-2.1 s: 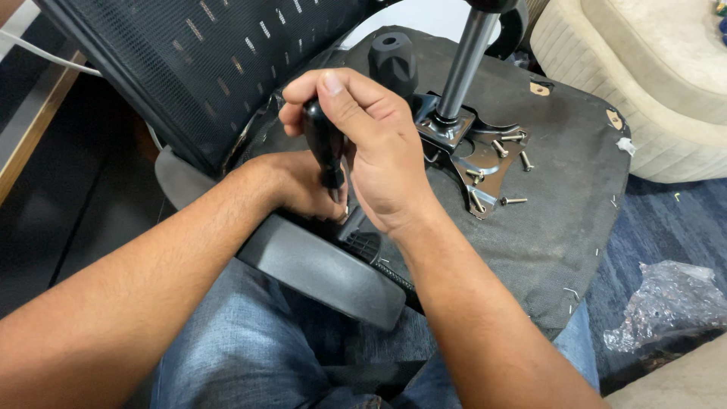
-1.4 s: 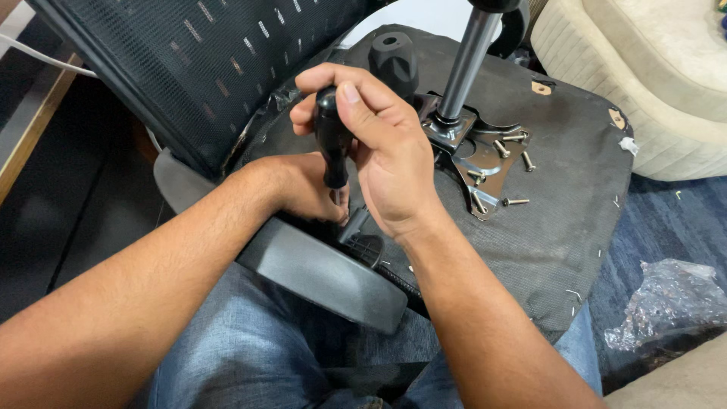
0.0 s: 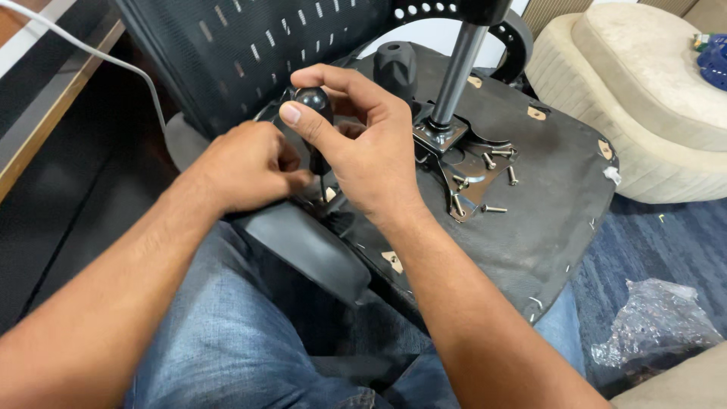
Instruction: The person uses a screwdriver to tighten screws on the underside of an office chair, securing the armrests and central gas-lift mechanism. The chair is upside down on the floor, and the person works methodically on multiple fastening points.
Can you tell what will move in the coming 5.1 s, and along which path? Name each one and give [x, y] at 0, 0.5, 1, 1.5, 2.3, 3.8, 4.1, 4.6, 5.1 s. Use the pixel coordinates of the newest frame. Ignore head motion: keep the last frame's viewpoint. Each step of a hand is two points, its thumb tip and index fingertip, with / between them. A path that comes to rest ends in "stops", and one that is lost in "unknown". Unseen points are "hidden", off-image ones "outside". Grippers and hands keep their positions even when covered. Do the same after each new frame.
black-handled screwdriver: [316, 142] [324, 126] [318, 123] [354, 95] [412, 104] [418, 195] [414, 193] [423, 201] [413, 195]
black mesh-back office chair: [437, 199] [442, 196] [406, 201] [387, 191] [373, 195] [377, 212] [378, 211] [377, 205] [372, 208]
gas-lift cylinder with metal mounting plate: [438, 131] [438, 131] [438, 131] [438, 131] [438, 131] [380, 160] [381, 158] [377, 155] [376, 164]
left hand: [307, 183]/[288, 184] [275, 151]/[242, 152] [303, 193]/[270, 176] [243, 182]/[266, 176] [217, 153]/[228, 115] [184, 176]/[173, 151] [197, 169]/[122, 113] [198, 142]/[140, 101] [193, 148]/[145, 96]
right hand: [288, 114]/[297, 79] [300, 104]/[307, 63] [316, 87]/[320, 69] [367, 47]/[374, 38] [457, 31]/[442, 33] [368, 99]/[381, 100] [368, 108]/[384, 112] [379, 126]/[380, 118] [356, 138]/[378, 126]

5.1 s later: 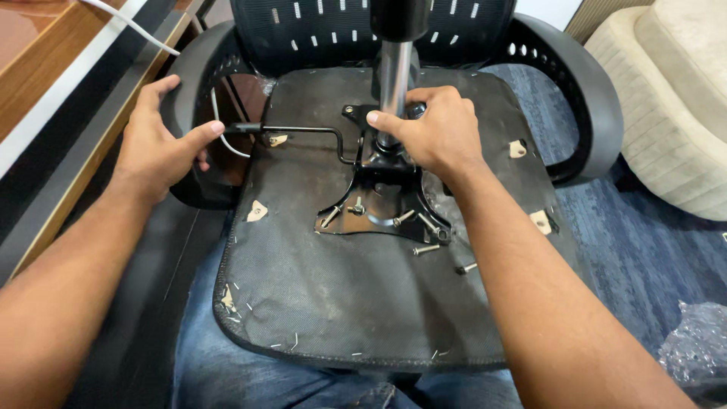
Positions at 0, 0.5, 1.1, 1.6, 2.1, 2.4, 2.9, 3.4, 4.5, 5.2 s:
black-handled screwdriver: [432, 182] [434, 182] [433, 167] [435, 164] [438, 167] [384, 141] [370, 67] [353, 49] [339, 102] [330, 53]
black mesh-back office chair: [381, 193] [380, 191] [386, 186] [389, 181] stops
gas-lift cylinder with metal mounting plate: [389, 148] [387, 149] [389, 141] [391, 139] [400, 135] stops
left hand: [219, 130]/[178, 81] [219, 134]/[192, 82] [228, 139]/[223, 130] [227, 150]/[220, 141] [291, 124]/[282, 104] [328, 108]/[328, 92] [327, 120]/[352, 87] [343, 117]/[357, 104] [336, 118]/[344, 115] [354, 114]/[352, 105]
right hand: [372, 120]/[398, 109] [374, 121]/[407, 104] [378, 107]/[406, 88] [381, 107]/[409, 83] [415, 103]/[419, 117] [351, 97]/[358, 99] [348, 60]/[365, 12] [334, 51]/[347, 5] [322, 106]/[327, 73] [315, 60]/[327, 17]

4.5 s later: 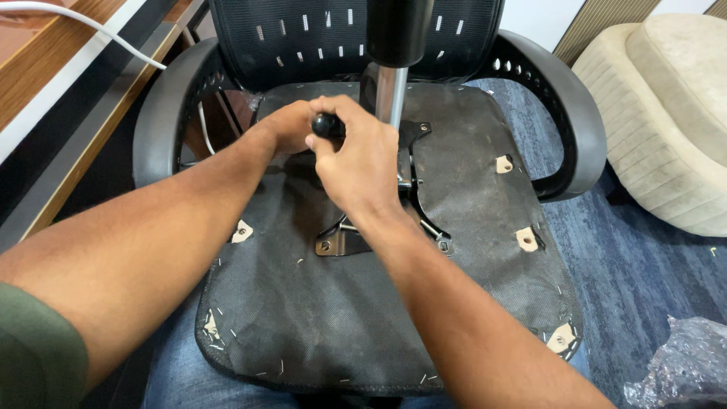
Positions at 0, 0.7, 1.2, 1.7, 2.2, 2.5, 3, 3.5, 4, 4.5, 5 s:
black-handled screwdriver: [328, 127] [319, 77] [341, 68] [327, 74] [326, 71] [332, 77] [334, 76] [330, 69] [326, 63] [323, 57] hidden
left hand: [328, 135]/[336, 132] [345, 133]/[344, 123] [352, 135]/[347, 124] [346, 132]/[348, 121] [338, 129]/[344, 122] [333, 131]/[342, 119] [337, 128]/[338, 120] [354, 132]/[358, 123] [350, 131]/[354, 127] [346, 129]/[347, 122] [336, 126]/[323, 127]
right hand: [310, 131]/[315, 99] [304, 83]/[316, 42] [314, 84]/[316, 41] [345, 90]/[321, 36] [330, 85]/[328, 39] [337, 90]/[334, 46] [338, 85]/[336, 47] [312, 59]/[314, 29] [306, 58]/[306, 37] [298, 56]/[313, 27] [301, 49]/[301, 20]

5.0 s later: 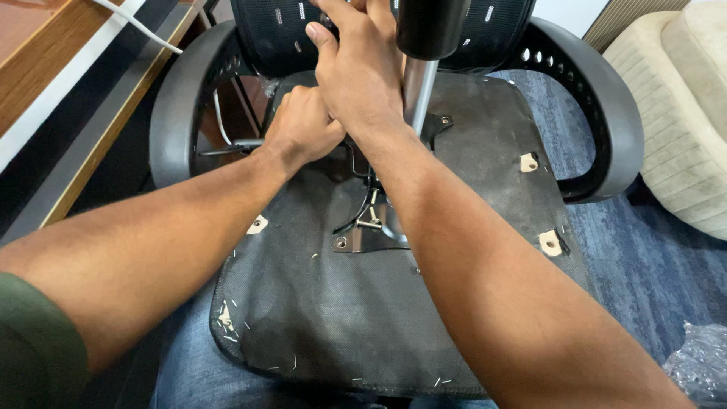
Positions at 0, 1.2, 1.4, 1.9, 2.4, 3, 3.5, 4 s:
left hand: [347, 112]/[334, 113] [350, 112]/[355, 107] [352, 113]/[354, 107] [344, 118]/[351, 108] [338, 122]/[345, 114] [337, 126]/[346, 111] [338, 129]/[345, 109] [341, 126]/[349, 104]
right hand: [313, 29]/outside [310, 22]/outside [314, 18]/outside [321, 10]/outside [327, 10]/outside [301, 24]/outside [321, 7]/outside [320, 4]/outside

